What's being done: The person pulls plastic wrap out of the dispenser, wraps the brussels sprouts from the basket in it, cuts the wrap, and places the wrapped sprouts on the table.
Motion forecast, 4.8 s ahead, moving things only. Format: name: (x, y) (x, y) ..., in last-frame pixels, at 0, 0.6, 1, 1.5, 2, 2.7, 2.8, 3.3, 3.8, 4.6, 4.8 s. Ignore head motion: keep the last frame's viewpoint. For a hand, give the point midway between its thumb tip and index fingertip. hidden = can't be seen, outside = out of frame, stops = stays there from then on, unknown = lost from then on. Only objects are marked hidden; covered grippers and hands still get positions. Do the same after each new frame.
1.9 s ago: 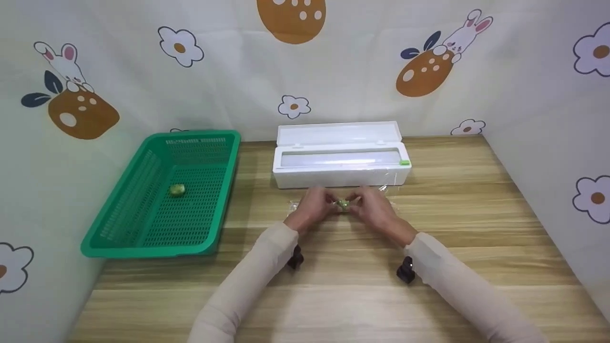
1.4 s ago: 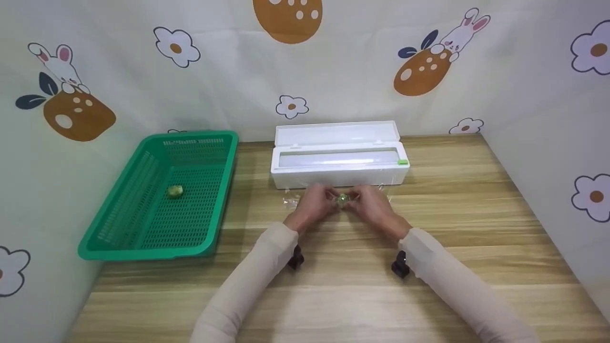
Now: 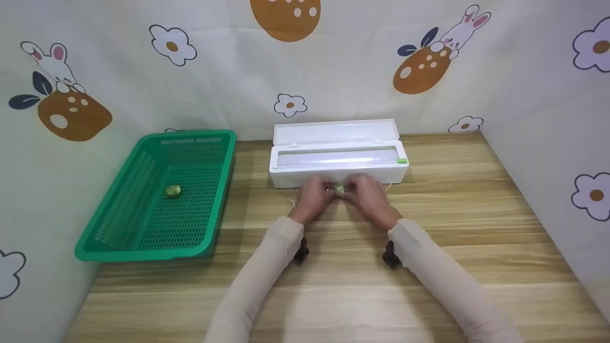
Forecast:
green cutter slider: (402, 161) (402, 161) (402, 161) (402, 161) (402, 161) (404, 162) (404, 162) (404, 162) (398, 160) (373, 162) (363, 163)
left hand: (334, 191) (335, 193) (329, 186) (337, 175) (360, 165) (396, 159) (399, 161) (400, 163) (394, 162) (370, 163) (362, 164)
right hand: (338, 195) (342, 193) (371, 171) (393, 160) (391, 163) stops

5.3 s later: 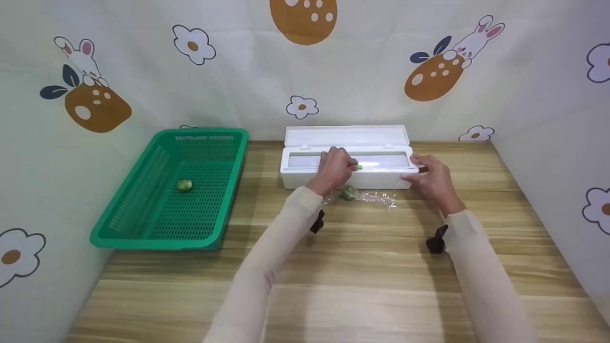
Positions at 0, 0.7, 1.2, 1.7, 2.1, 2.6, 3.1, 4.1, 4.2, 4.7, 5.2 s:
green cutter slider: (357, 167) (294, 168) (288, 168) (287, 168) hidden hidden hidden (287, 167) stops
left hand: (354, 169) (290, 169) (281, 170) (282, 170) (293, 170) (296, 174) (296, 179) (293, 203) (293, 206) (295, 214) (302, 196)
right hand: (404, 170) (404, 170) (404, 170) (404, 170) (403, 169) (396, 175) (398, 178) (397, 198) (397, 200) (396, 207) (398, 192)

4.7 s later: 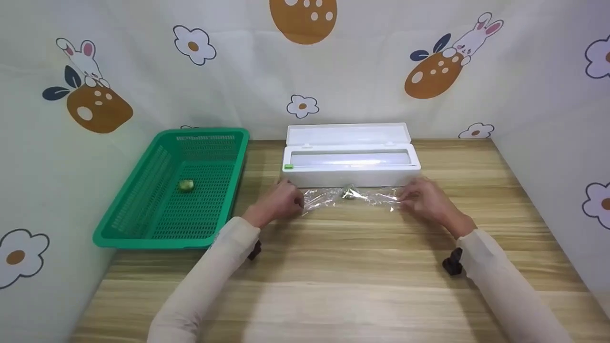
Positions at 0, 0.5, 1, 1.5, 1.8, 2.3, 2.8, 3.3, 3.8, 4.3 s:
left hand: (297, 212) (304, 194) (335, 188) (342, 194) (343, 200) (345, 203) (342, 208) (344, 196) (341, 209) (345, 188)
right hand: (397, 205) (399, 189) (361, 186) (350, 193) (350, 196) (349, 200) (349, 204) (350, 205) (354, 198) (349, 197)

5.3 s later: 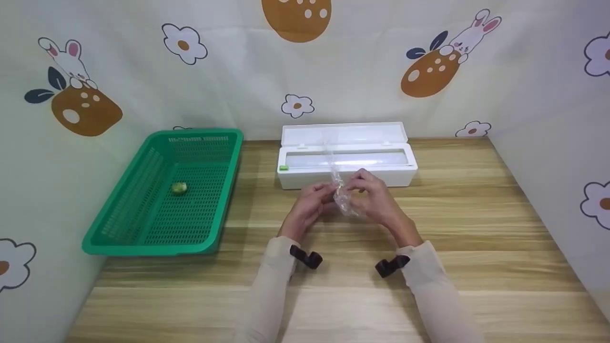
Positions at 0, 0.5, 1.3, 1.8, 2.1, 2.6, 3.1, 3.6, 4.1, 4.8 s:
sheet of clear plastic wrap: (340, 190) (345, 184) (348, 184) (348, 184) (347, 183) (349, 186) (347, 185) (348, 192) (349, 199) (345, 204)

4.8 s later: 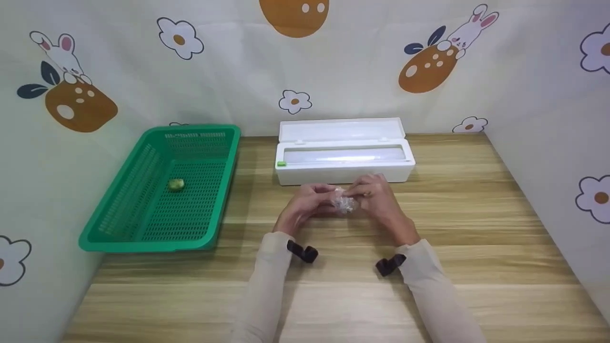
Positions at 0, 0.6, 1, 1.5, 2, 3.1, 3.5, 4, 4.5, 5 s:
right hand: (343, 197) (339, 192) (336, 197) (330, 202) (340, 197) (337, 199) (337, 192) stops

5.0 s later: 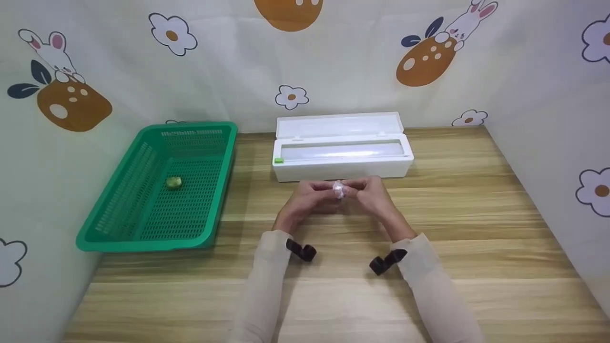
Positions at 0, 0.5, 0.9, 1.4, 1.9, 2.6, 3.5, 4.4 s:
left hand: (337, 193) (335, 191) (330, 188) (332, 191) (330, 188) (329, 189) (332, 191) (324, 187)

